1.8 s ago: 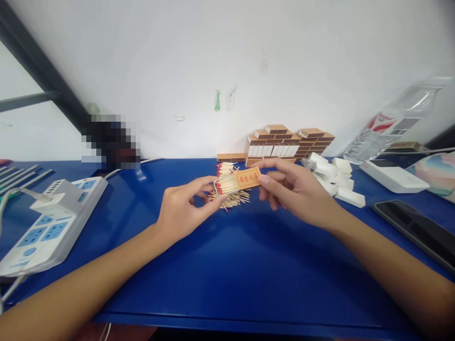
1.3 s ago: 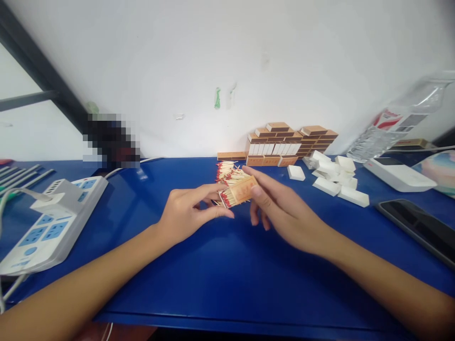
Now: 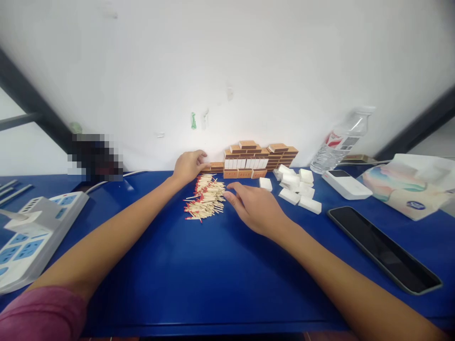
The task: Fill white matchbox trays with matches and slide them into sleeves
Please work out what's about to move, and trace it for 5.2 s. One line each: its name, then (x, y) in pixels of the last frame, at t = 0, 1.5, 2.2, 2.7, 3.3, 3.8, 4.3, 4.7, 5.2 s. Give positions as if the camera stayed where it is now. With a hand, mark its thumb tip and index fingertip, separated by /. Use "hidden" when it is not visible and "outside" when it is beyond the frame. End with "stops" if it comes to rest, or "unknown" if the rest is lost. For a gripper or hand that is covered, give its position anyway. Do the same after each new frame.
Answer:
white matchbox tray: (265, 184) (204, 237) (213, 242) (212, 239) (213, 227) stops
small bunch of red-tipped matches: hidden hidden hidden hidden (210, 214) (207, 231) stops
left hand: (209, 165)/(207, 159) (202, 252)/(189, 237) (203, 254)/(193, 246) (202, 251)/(196, 240) (201, 237)/(203, 224) (202, 238)/(199, 228) (202, 238)/(197, 230) stops
right hand: (226, 194)/(229, 191) (210, 238)/(209, 244) (192, 212)/(196, 208) (196, 207)/(202, 208) (213, 214)/(222, 218) (212, 227)/(217, 226) (213, 235)/(216, 235) (219, 224)/(220, 225) (211, 229)/(211, 232)

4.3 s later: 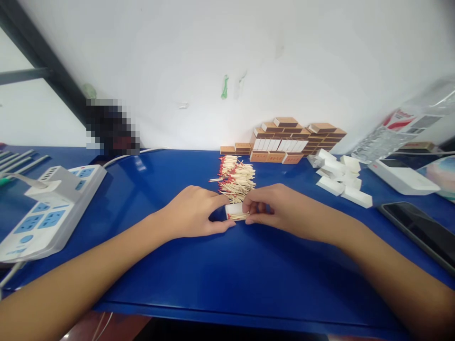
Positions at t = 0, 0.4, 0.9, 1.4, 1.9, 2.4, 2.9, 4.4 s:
white matchbox tray: (237, 212) (238, 212) (237, 212) (237, 214) (240, 224) (242, 226) (240, 217) (237, 218)
small bunch of red-tipped matches: (238, 217) (238, 214) (237, 216) (237, 216) (239, 228) (241, 231) (240, 221) hidden
left hand: (231, 221)/(224, 212) (232, 222)/(224, 211) (233, 222)/(222, 213) (234, 222)/(225, 212) (234, 233)/(225, 222) (235, 236)/(227, 223) (233, 227)/(227, 214) (233, 227)/(226, 216)
right hand: (247, 219)/(249, 219) (254, 207)/(255, 209) (244, 212)/(242, 215) (240, 213)/(244, 218) (246, 196)/(251, 200) (246, 200)/(253, 203) (251, 200)/(255, 205) (237, 220)/(239, 223)

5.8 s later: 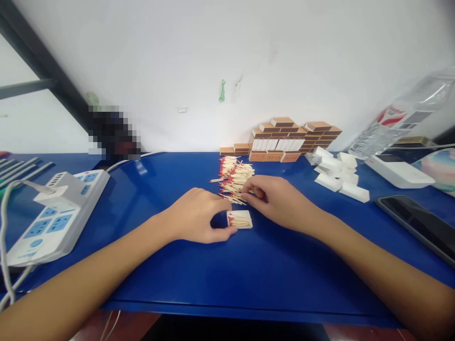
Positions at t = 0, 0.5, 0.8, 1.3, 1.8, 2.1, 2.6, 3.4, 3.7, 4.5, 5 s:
small bunch of red-tipped matches: hidden (230, 199) (240, 201) (246, 203) (248, 203) (243, 203) (239, 213) (240, 214) (240, 215) hidden hidden
right hand: (243, 197)/(247, 201) (240, 200)/(247, 204) (250, 198)/(255, 202) (254, 199)/(258, 203) (257, 195)/(262, 200) (249, 202)/(256, 208) (240, 214)/(249, 218) (248, 215)/(256, 220) (246, 214)/(256, 221) (254, 203)/(258, 207) (254, 202)/(257, 201)

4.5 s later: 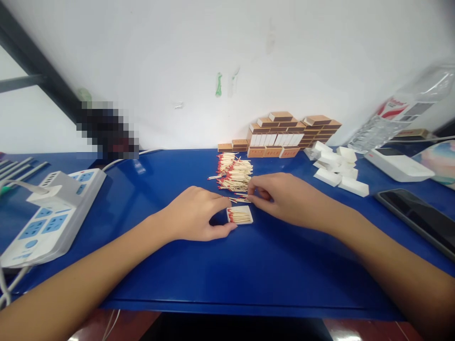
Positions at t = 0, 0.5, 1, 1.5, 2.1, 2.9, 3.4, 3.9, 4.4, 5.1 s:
white matchbox tray: (240, 215) (239, 215) (239, 215) (239, 216) (240, 215) (237, 214) (243, 225) (240, 217) stops
left hand: (234, 224)/(225, 216) (233, 224)/(226, 214) (233, 224)/(226, 215) (232, 225)/(228, 214) (233, 225)/(227, 214) (232, 221)/(221, 214) (235, 234)/(228, 224) (234, 227)/(228, 217) stops
right hand: (252, 199)/(256, 203) (252, 198)/(256, 197) (259, 196)/(265, 201) (258, 203)/(264, 207) (254, 201)/(260, 205) (242, 211)/(248, 214) (247, 207)/(254, 210) (260, 197)/(267, 202) (246, 201)/(252, 206) (253, 200)/(256, 200)

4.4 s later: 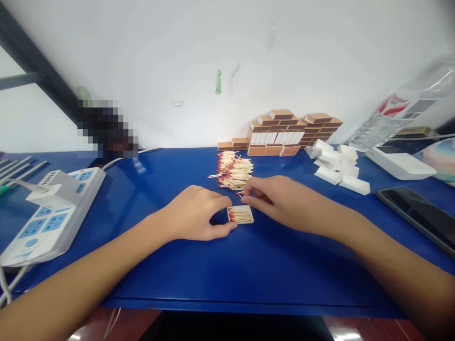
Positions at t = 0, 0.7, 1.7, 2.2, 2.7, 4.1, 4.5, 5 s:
white matchbox tray: (240, 215) (241, 217) (222, 182) (221, 179) (222, 185) (235, 205) stops
few red-tipped matches: hidden hidden (223, 202) (219, 201) (244, 200) (251, 201) (254, 200) (256, 201)
left hand: (234, 224)/(225, 216) (234, 226)/(230, 215) (217, 193)/(212, 183) (214, 188)/(210, 178) (218, 194)/(214, 185) (228, 213)/(222, 205) stops
right hand: (246, 199)/(253, 205) (253, 198)/(257, 198) (243, 187)/(247, 191) (223, 201)/(229, 204) (252, 201)/(260, 206) (253, 202)/(262, 206) (259, 199)/(267, 203) (262, 199)/(267, 202)

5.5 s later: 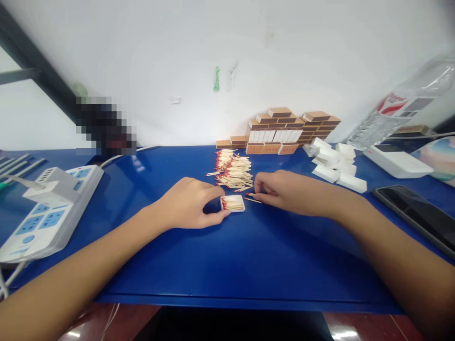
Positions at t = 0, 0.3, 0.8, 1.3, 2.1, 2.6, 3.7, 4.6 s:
few red-tipped matches: (253, 197) (254, 195) (234, 202) hidden hidden hidden hidden hidden
right hand: (255, 195)/(262, 196) (257, 194)/(263, 199) (235, 204)/(241, 206) (240, 202)/(246, 206) (244, 199)/(248, 203) (249, 190)/(252, 194) (238, 201)/(242, 205) (240, 199)/(240, 204)

